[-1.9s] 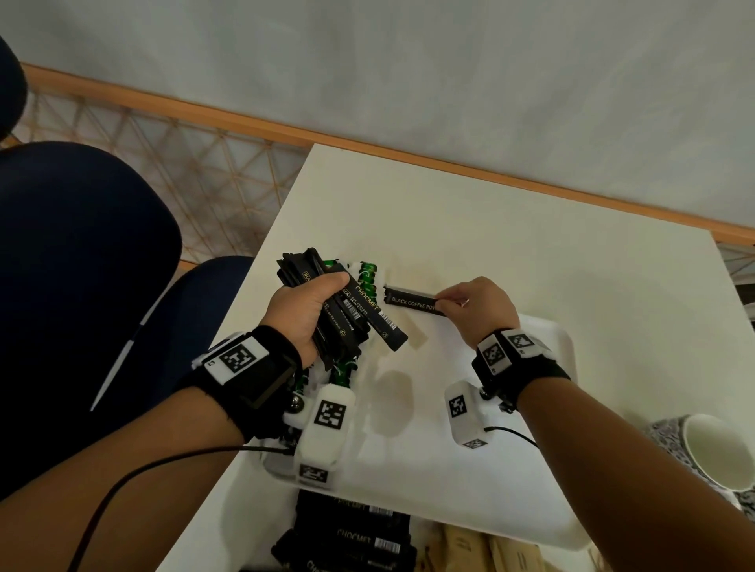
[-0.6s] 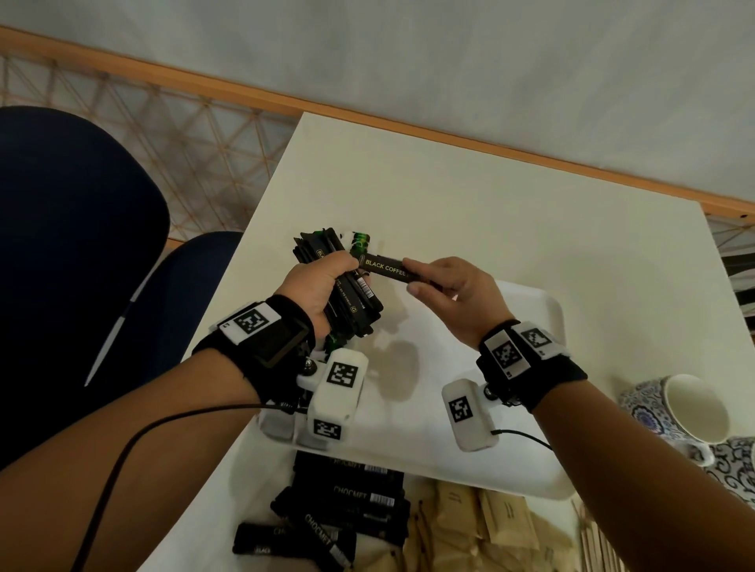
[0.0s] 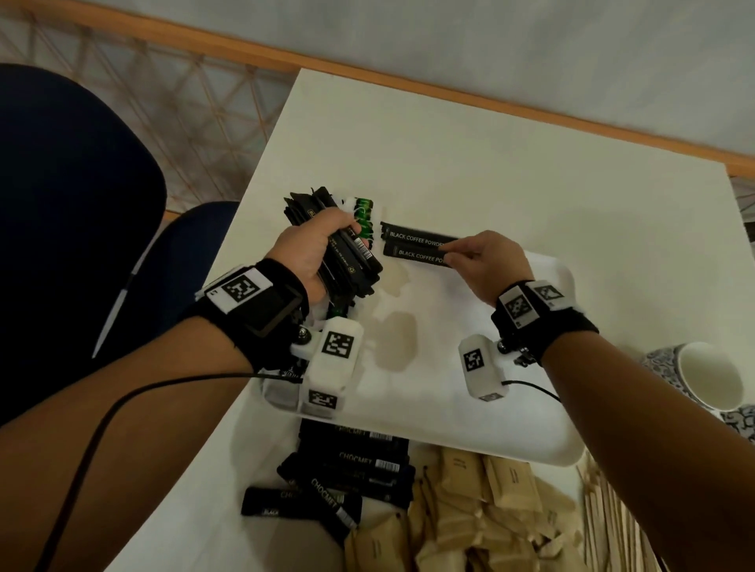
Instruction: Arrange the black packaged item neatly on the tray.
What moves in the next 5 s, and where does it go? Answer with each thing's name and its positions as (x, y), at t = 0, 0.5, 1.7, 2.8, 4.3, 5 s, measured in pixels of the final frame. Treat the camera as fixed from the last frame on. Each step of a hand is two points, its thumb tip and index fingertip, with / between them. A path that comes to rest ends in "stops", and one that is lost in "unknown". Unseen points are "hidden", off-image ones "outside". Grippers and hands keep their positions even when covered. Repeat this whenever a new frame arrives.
bunch of black coffee sachets: (335, 244) (344, 246) (341, 247) (349, 254) (341, 257) (358, 265)
black coffee sachet: hidden (373, 251) (414, 263) (412, 263) (413, 264) hidden
black coffee sachet: hidden hidden hidden (379, 242) (415, 277) (411, 276)
left hand: (358, 221)/(359, 229) (362, 226)/(362, 233) (359, 227)/(358, 232) (369, 233)/(370, 236) (364, 224)/(360, 230) (377, 241)/(380, 243)
right hand: (449, 252)/(440, 245) (437, 245)/(433, 239) (439, 257)/(430, 254) (430, 267)/(427, 254) (437, 270)/(427, 268) (408, 241)/(403, 248)

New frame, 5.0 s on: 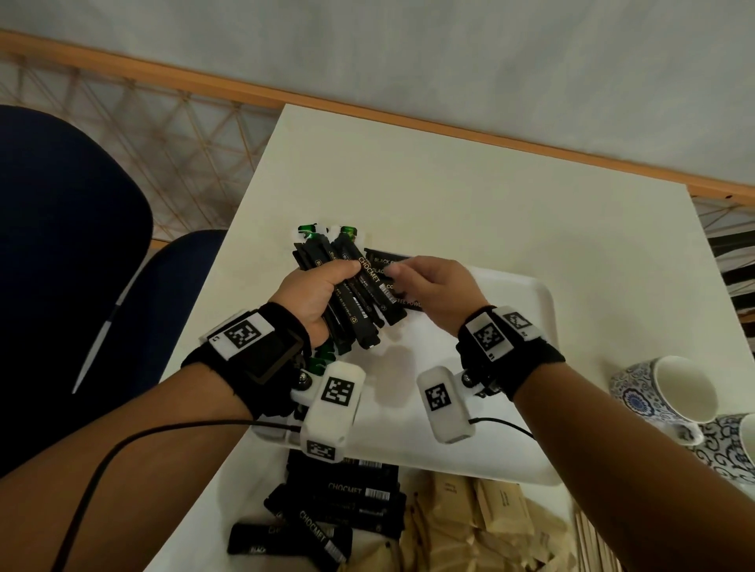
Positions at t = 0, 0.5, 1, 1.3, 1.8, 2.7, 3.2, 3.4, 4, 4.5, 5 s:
bunch of black coffee sachets: (343, 291) (337, 293) (331, 291) (317, 287) (317, 292) (332, 297) (327, 293) (325, 292) (345, 301) (349, 271) (346, 286)
black coffee sachet: (373, 280) (378, 276) (399, 283) (397, 289) stops
black coffee sachet: hidden hidden hidden hidden hidden (375, 275) (399, 302) (398, 320) (397, 318) hidden hidden
left hand: (361, 268)/(364, 270) (359, 253)/(361, 264) (353, 257)/(350, 263) (335, 243)/(335, 260) (337, 250)/(334, 265) (354, 242)/(352, 261) (342, 246)/(340, 263) (338, 249)/(338, 263) (357, 255)/(361, 264) (382, 261)/(386, 263) (380, 268)/(387, 272)
right hand: (390, 267)/(386, 274) (393, 287)/(386, 283) (417, 292)/(401, 283) (428, 300)/(418, 291) (402, 295)/(396, 291) (392, 291)/(377, 265) (424, 299)/(413, 293) (410, 317)/(402, 310) (384, 288)/(381, 291) (349, 307)/(355, 289) (376, 286)/(384, 296)

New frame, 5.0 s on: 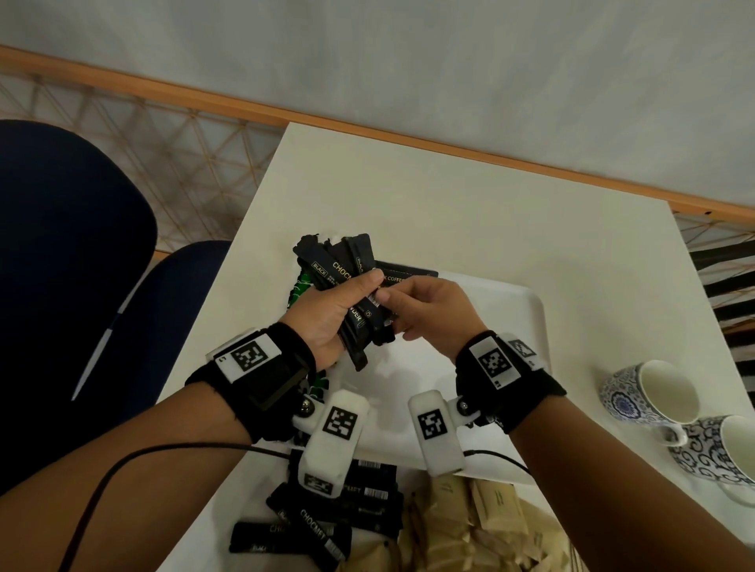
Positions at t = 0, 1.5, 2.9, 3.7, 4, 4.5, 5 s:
bunch of black coffee sachets: (348, 291) (326, 288) (333, 290) (307, 281) (324, 293) (340, 305) (326, 294)
black coffee sachet: hidden hidden (381, 279) (385, 343) stops
black coffee sachet: hidden hidden hidden (354, 261) (374, 274) (396, 297) (387, 356)
left hand: (380, 275)/(386, 279) (349, 272)/(349, 273) (352, 277)/(356, 274) (337, 265)/(340, 267) (352, 280)/(354, 283) (370, 280)/(372, 284) (333, 270)/(344, 267)
right hand: (377, 292)/(384, 301) (414, 329)/(403, 322) (408, 299)/(401, 286) (406, 337)/(402, 334) (419, 301)/(415, 305) (426, 309)/(410, 313) (411, 349)/(403, 347)

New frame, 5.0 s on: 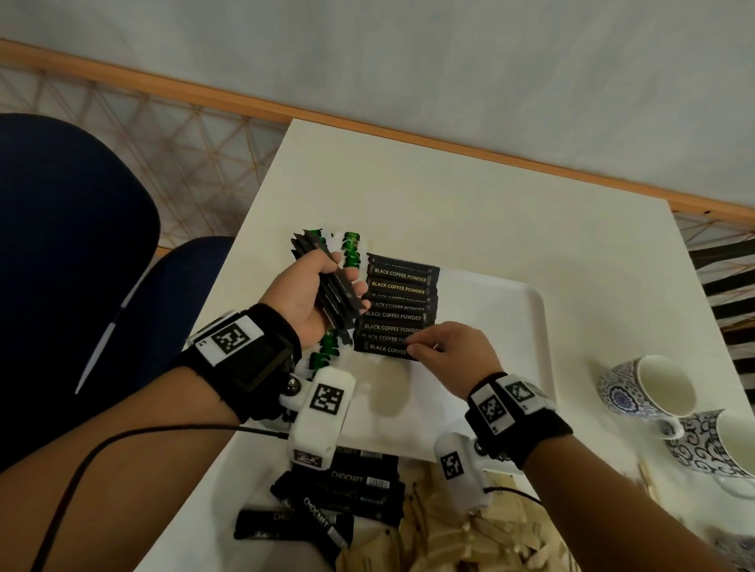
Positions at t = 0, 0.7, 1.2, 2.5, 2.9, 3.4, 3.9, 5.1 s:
bunch of black coffee sachets: (330, 287) (356, 306) (337, 333) (320, 337) (345, 353) (321, 324) (320, 333) (313, 341)
black coffee sachet: hidden (374, 285) (391, 321) (396, 364) (396, 364) hidden hidden hidden
black coffee sachet: hidden hidden hidden (347, 314) (391, 315) (388, 369) stops
black coffee sachet: hidden hidden hidden hidden hidden (335, 332) (339, 334) (380, 390)
left hand: (337, 264)/(347, 260) (376, 295)/(381, 287) (370, 311)/(369, 310) (346, 323)/(352, 320) (376, 324)/(380, 328) (341, 304)/(347, 304) (336, 310)/(344, 314) (342, 310)/(349, 307)
right hand: (412, 342)/(404, 340) (398, 303)/(387, 302) (409, 337)/(393, 303) (399, 334)/(395, 335) (405, 339)/(392, 327) (406, 365)/(397, 359) (398, 362)/(394, 354) (400, 379)/(393, 373)

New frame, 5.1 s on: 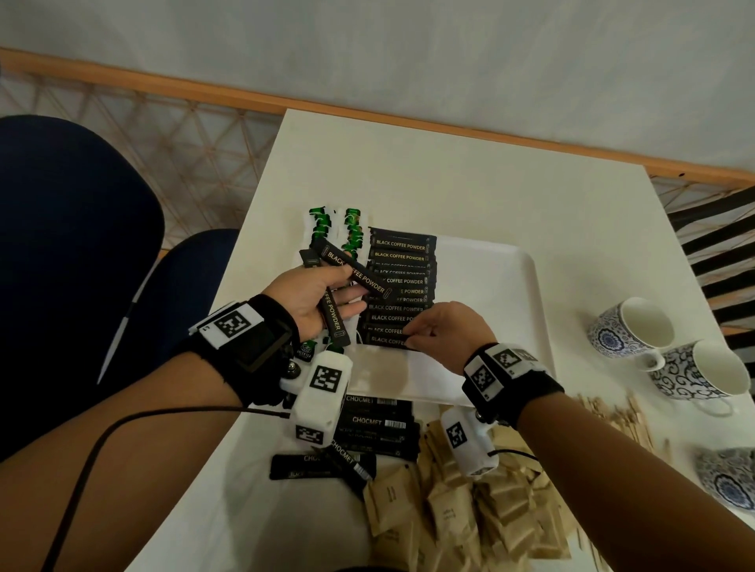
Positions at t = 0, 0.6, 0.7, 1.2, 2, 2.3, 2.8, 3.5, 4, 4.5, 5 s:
bunch of black coffee sachets: (328, 301) (348, 319) (349, 319) hidden hidden hidden hidden hidden hidden hidden hidden
black coffee sachet: (353, 270) (387, 293) (390, 293) (392, 353) (401, 361) hidden hidden hidden hidden hidden hidden
black coffee sachet: hidden hidden hidden (375, 296) (409, 328) (407, 355) (409, 367) (405, 356) (407, 351) (402, 347) (402, 347)
left hand: (352, 272)/(359, 268) (378, 295)/(390, 286) (377, 288)/(393, 285) (341, 277)/(364, 279) (388, 315)/(403, 311) (398, 349)/(404, 340) (389, 349)/(397, 344) (397, 348)/(400, 315) (390, 343)/(396, 312) (388, 337)/(395, 311) (383, 331)/(396, 307)
right hand: (407, 335)/(401, 330) (402, 293)/(394, 293) (402, 301)/(394, 292) (411, 342)/(400, 342) (438, 327)/(430, 327) (422, 352)/(419, 352) (421, 357)/(426, 346) (414, 356)/(429, 302) (418, 336)/(446, 283) (437, 309)/(438, 270) (440, 282)/(440, 244)

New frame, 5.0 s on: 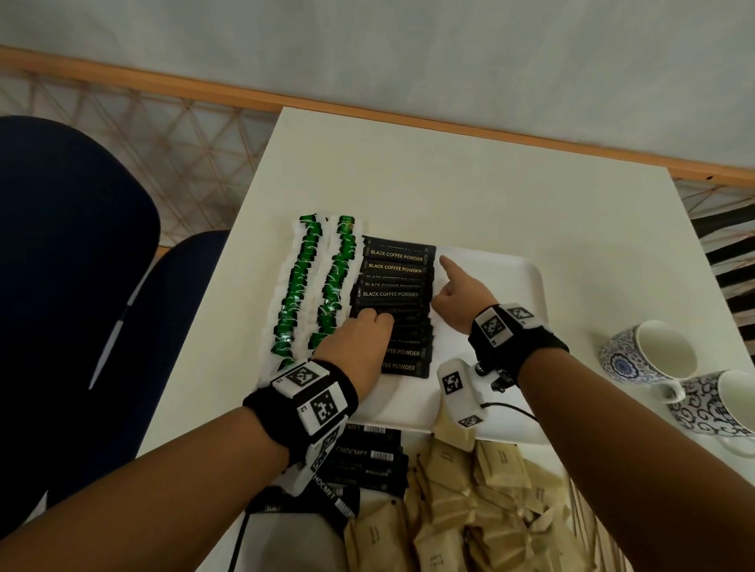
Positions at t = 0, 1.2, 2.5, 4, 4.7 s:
small bunch of black coffee sachets: (357, 467) (359, 464) (349, 449) (364, 378) (343, 334)
left hand: (373, 351)/(388, 324) (340, 529)/(372, 431) (344, 477)/(341, 444) (373, 434)/(361, 434) (362, 371)/(356, 378)
right hand: (438, 297)/(439, 255) (445, 480)/(440, 480) (340, 487)/(350, 450) (395, 401)/(394, 356) (420, 399)/(404, 397)

